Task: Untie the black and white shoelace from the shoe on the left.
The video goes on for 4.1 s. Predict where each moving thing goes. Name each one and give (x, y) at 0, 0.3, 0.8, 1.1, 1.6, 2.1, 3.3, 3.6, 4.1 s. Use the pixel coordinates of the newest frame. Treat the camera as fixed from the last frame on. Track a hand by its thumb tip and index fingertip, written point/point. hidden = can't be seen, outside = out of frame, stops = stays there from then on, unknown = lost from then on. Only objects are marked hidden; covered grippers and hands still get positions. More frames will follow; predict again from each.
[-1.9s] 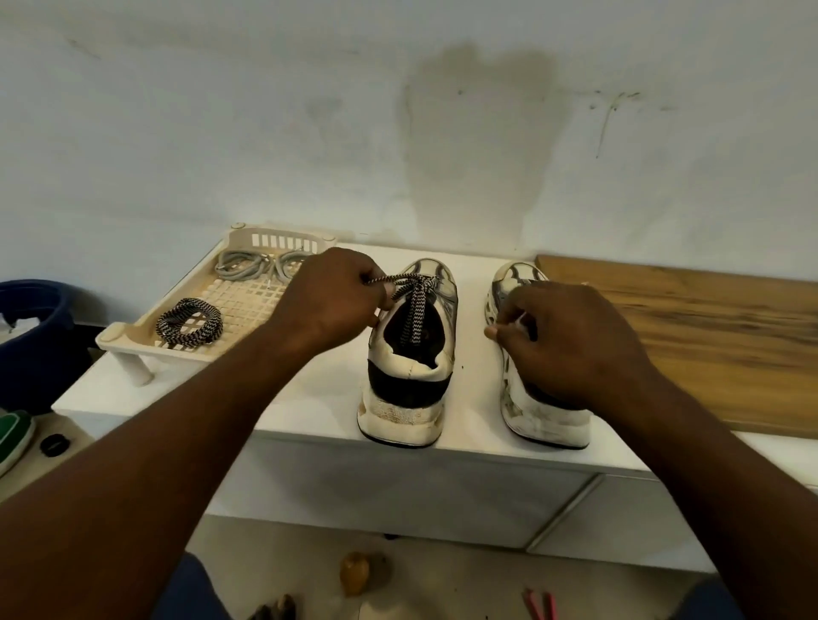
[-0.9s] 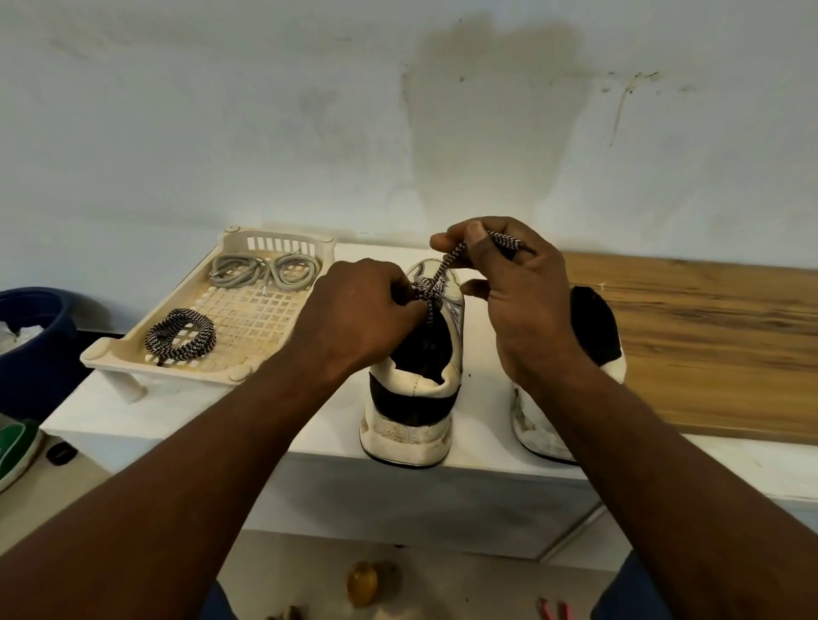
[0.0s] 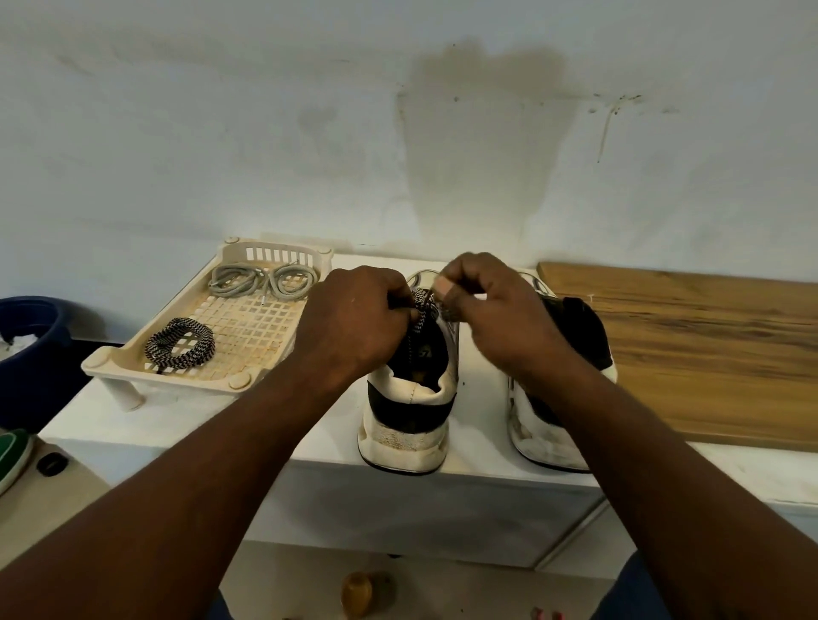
white and black sneaker: (412, 375) (412, 375) (412, 375) (412, 375) (416, 383) (408, 388) stops
left hand: (414, 301)/(411, 298) (400, 284)/(401, 296) (366, 273)/(361, 241) (399, 295)/(402, 286) (417, 313)/(422, 312) (407, 314)/(419, 311) (408, 311)/(411, 314) (412, 306)/(416, 308) (415, 307)/(420, 311)
right hand: (442, 280)/(436, 292) (454, 269)/(464, 263) (443, 296)/(451, 301) (459, 273)/(452, 291) (428, 324)/(430, 308) (429, 310)/(428, 313) (434, 298)/(438, 313) (442, 292)/(457, 300) (444, 300)/(455, 309)

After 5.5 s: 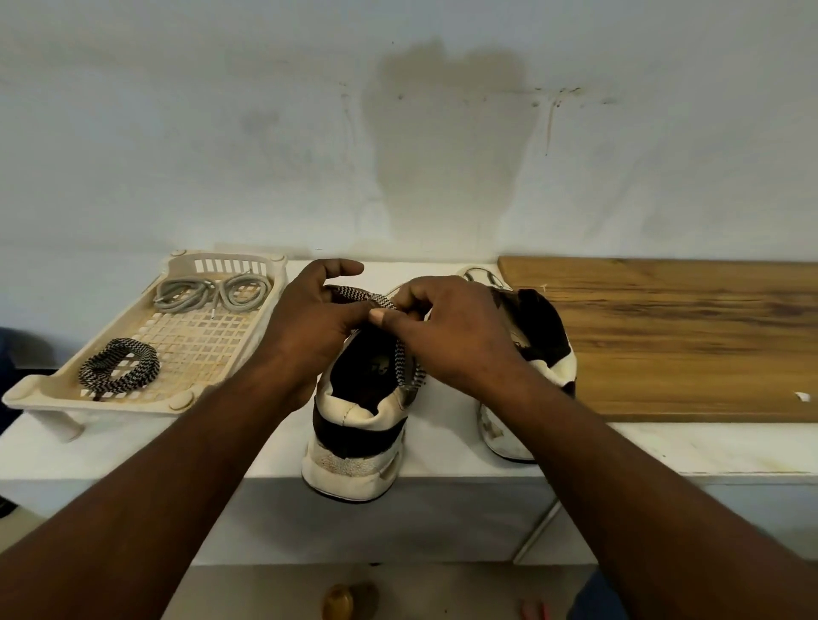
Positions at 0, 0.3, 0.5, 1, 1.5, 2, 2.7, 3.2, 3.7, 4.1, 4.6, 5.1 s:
white and black sneaker: (366, 394) (370, 391) (366, 395) (364, 395) (364, 393) (365, 397) (363, 394) (361, 388) (349, 390) (338, 385) (326, 374) (328, 372)
black and white shoelace: (381, 302) (414, 311) (404, 315) (402, 313) (390, 312) (408, 319) (406, 317) (350, 308) (368, 309) stops
left hand: (380, 314)/(364, 271) (345, 319)/(348, 275) (366, 314)/(388, 296) (390, 321)/(389, 314) (361, 296)/(358, 299) (392, 313)/(393, 314) (397, 324)/(398, 323) (269, 253)/(267, 248) (365, 309)/(354, 293) (344, 320)/(338, 309) (329, 308)/(334, 298) (331, 308)/(336, 293)
right hand: (375, 303)/(395, 318) (445, 239)/(441, 240) (414, 278)/(439, 234) (384, 342)/(401, 289) (402, 342)/(417, 304) (399, 338)/(415, 302) (395, 338)/(410, 304) (393, 335)/(404, 317) (386, 327)/(383, 300) (357, 329)/(360, 317) (346, 309)/(360, 317) (346, 309)/(368, 312)

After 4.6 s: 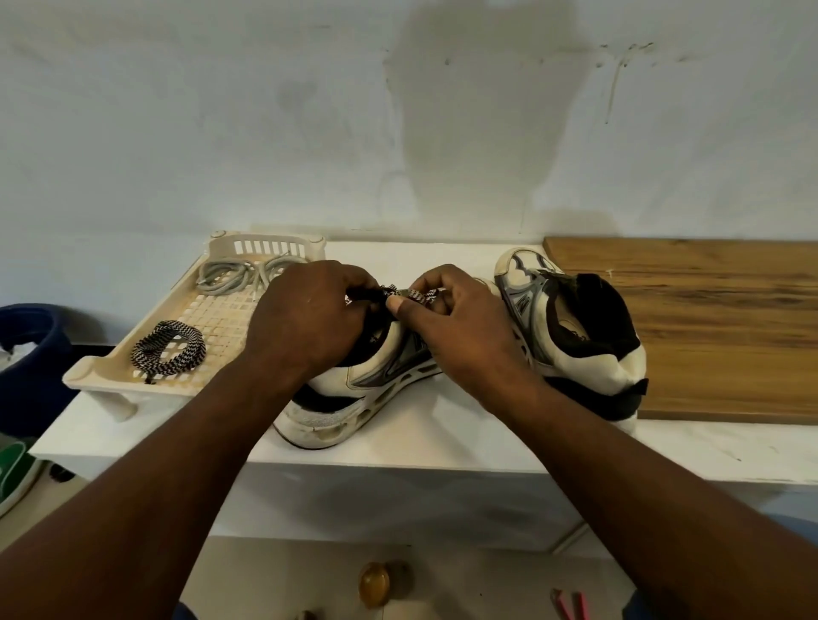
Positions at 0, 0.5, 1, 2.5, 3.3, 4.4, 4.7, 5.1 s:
white and black sneaker: (371, 362) (373, 359) (380, 359) (382, 362) (371, 391) (421, 390) stops
black and white shoelace: (409, 297) (414, 295) (414, 297) (433, 307) (429, 318) (441, 299) (420, 303) (416, 307)
left hand: (374, 293)/(378, 283) (376, 293)/(381, 278) (373, 293)/(378, 287) (381, 300)/(413, 286) (404, 298)/(400, 307) (423, 297)/(394, 315) (426, 277)/(391, 302) (402, 265)/(381, 286)
right hand: (394, 296)/(408, 304) (394, 295)/(417, 299) (431, 285)/(419, 291) (457, 290)/(475, 244) (386, 327)/(413, 307) (449, 305)/(452, 279) (453, 301)/(457, 278) (450, 306)/(451, 282)

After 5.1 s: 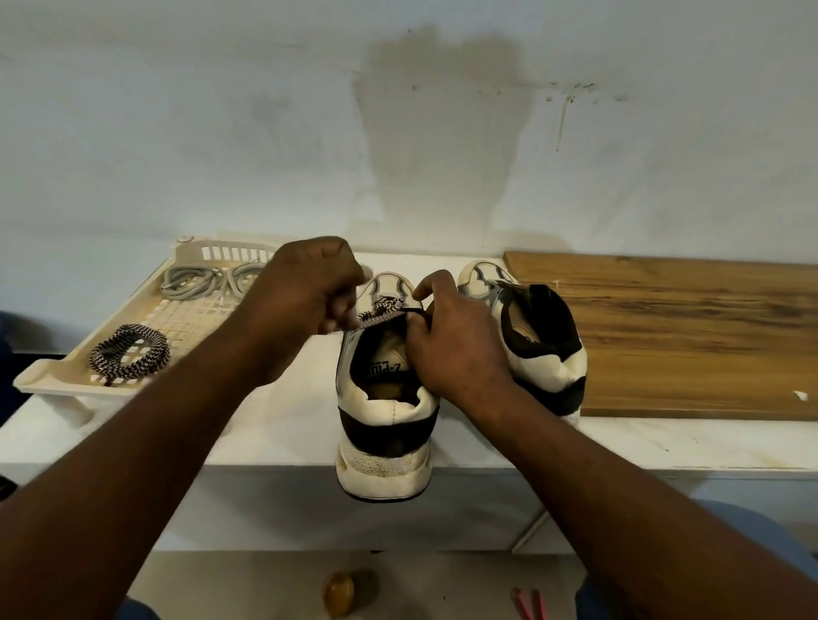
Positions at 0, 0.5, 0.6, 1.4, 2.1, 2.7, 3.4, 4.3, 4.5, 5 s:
white and black sneaker: (386, 385) (384, 387) (380, 388) (364, 384) (345, 383) (351, 385) (352, 385) (345, 386) stops
black and white shoelace: (381, 309) (394, 304) (388, 303) (398, 310) (370, 313) (399, 312) (415, 315) (372, 355) (389, 337) (402, 312)
left hand: (369, 271)/(348, 290) (394, 292)/(393, 297) (378, 277)/(381, 279) (364, 307)/(366, 311) (353, 301)/(360, 304) (355, 303)/(362, 306) (356, 305)/(353, 305) (348, 307)/(363, 302) (357, 304)/(365, 304) (357, 303)/(361, 301)
right hand: (414, 311)/(416, 289) (412, 311)/(415, 294) (409, 311)/(415, 294) (411, 318)/(383, 302) (386, 300)/(381, 314) (393, 294)/(427, 315) (423, 262)/(438, 309) (352, 308)/(362, 332) (377, 284)/(380, 304) (369, 307)/(388, 316)

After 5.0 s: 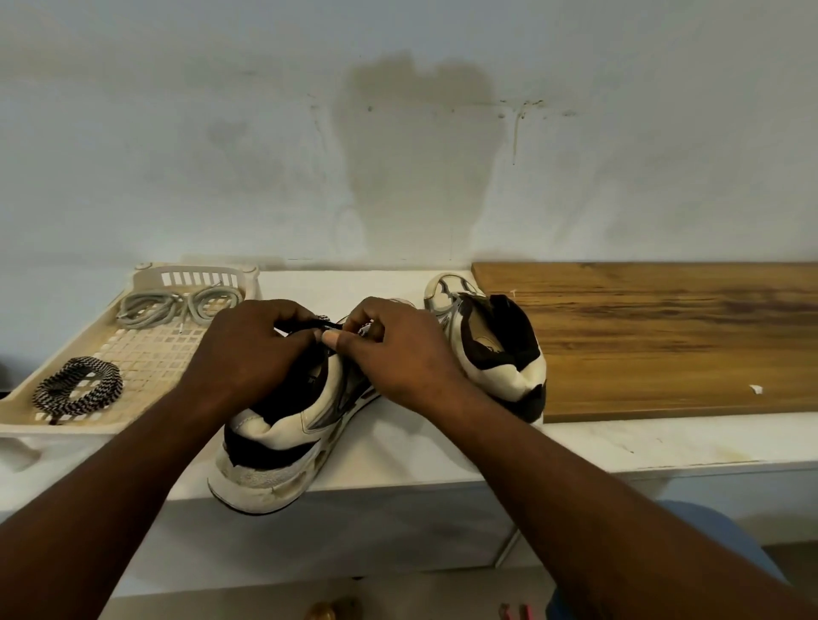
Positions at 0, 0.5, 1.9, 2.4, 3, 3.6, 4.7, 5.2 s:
white and black sneaker: (305, 408) (312, 404) (344, 426) (351, 419) (351, 424) (352, 422) (352, 420) (319, 421)
black and white shoelace: (360, 330) (368, 343) hidden (347, 324) (319, 339) (321, 341) (349, 335) (361, 340)
left hand: (316, 323)/(321, 321) (316, 323)/(321, 314) (351, 335)/(363, 336) (319, 305)/(323, 309) (347, 304)/(323, 330) (346, 289)/(336, 323) (347, 337)/(322, 341) (327, 324)/(330, 316)
right hand: (326, 327)/(347, 335) (397, 282)/(403, 281) (371, 345)/(373, 322) (387, 338)/(387, 310) (379, 335)/(381, 319) (379, 334)/(380, 323) (378, 339)/(363, 310) (357, 351)/(344, 339)

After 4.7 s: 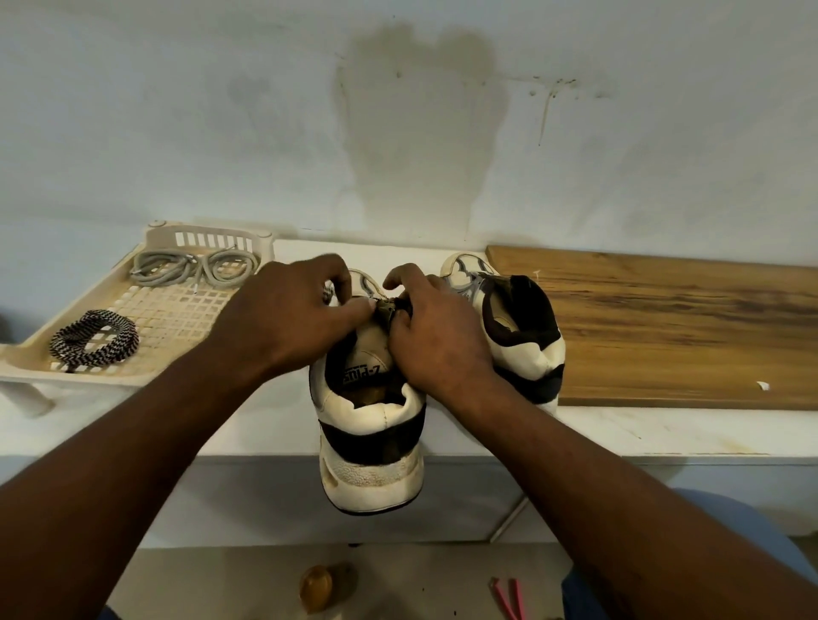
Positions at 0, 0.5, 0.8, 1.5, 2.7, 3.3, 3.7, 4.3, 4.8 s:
white and black sneaker: (368, 389) (336, 388) (332, 387) (330, 384) (333, 387) (332, 386) (322, 386) (328, 387) (322, 399)
black and white shoelace: (372, 303) (381, 310) (379, 309) (375, 307) (399, 315) (413, 306) (362, 298) (418, 327) (388, 293)
left hand: (370, 305)/(344, 307) (347, 292)/(350, 285) (348, 296)/(349, 289) (352, 300)/(356, 295) (347, 296)/(352, 291) (349, 299)/(354, 291) (347, 302)/(350, 300) (348, 302)/(357, 286) (356, 294)/(372, 279)
right hand: (399, 310)/(384, 280) (377, 321)/(364, 308) (373, 303)/(396, 316) (374, 282)/(392, 282) (418, 246)/(426, 277) (408, 244)/(411, 259) (357, 296)/(377, 316) (441, 228)/(446, 248) (363, 304)/(385, 282)

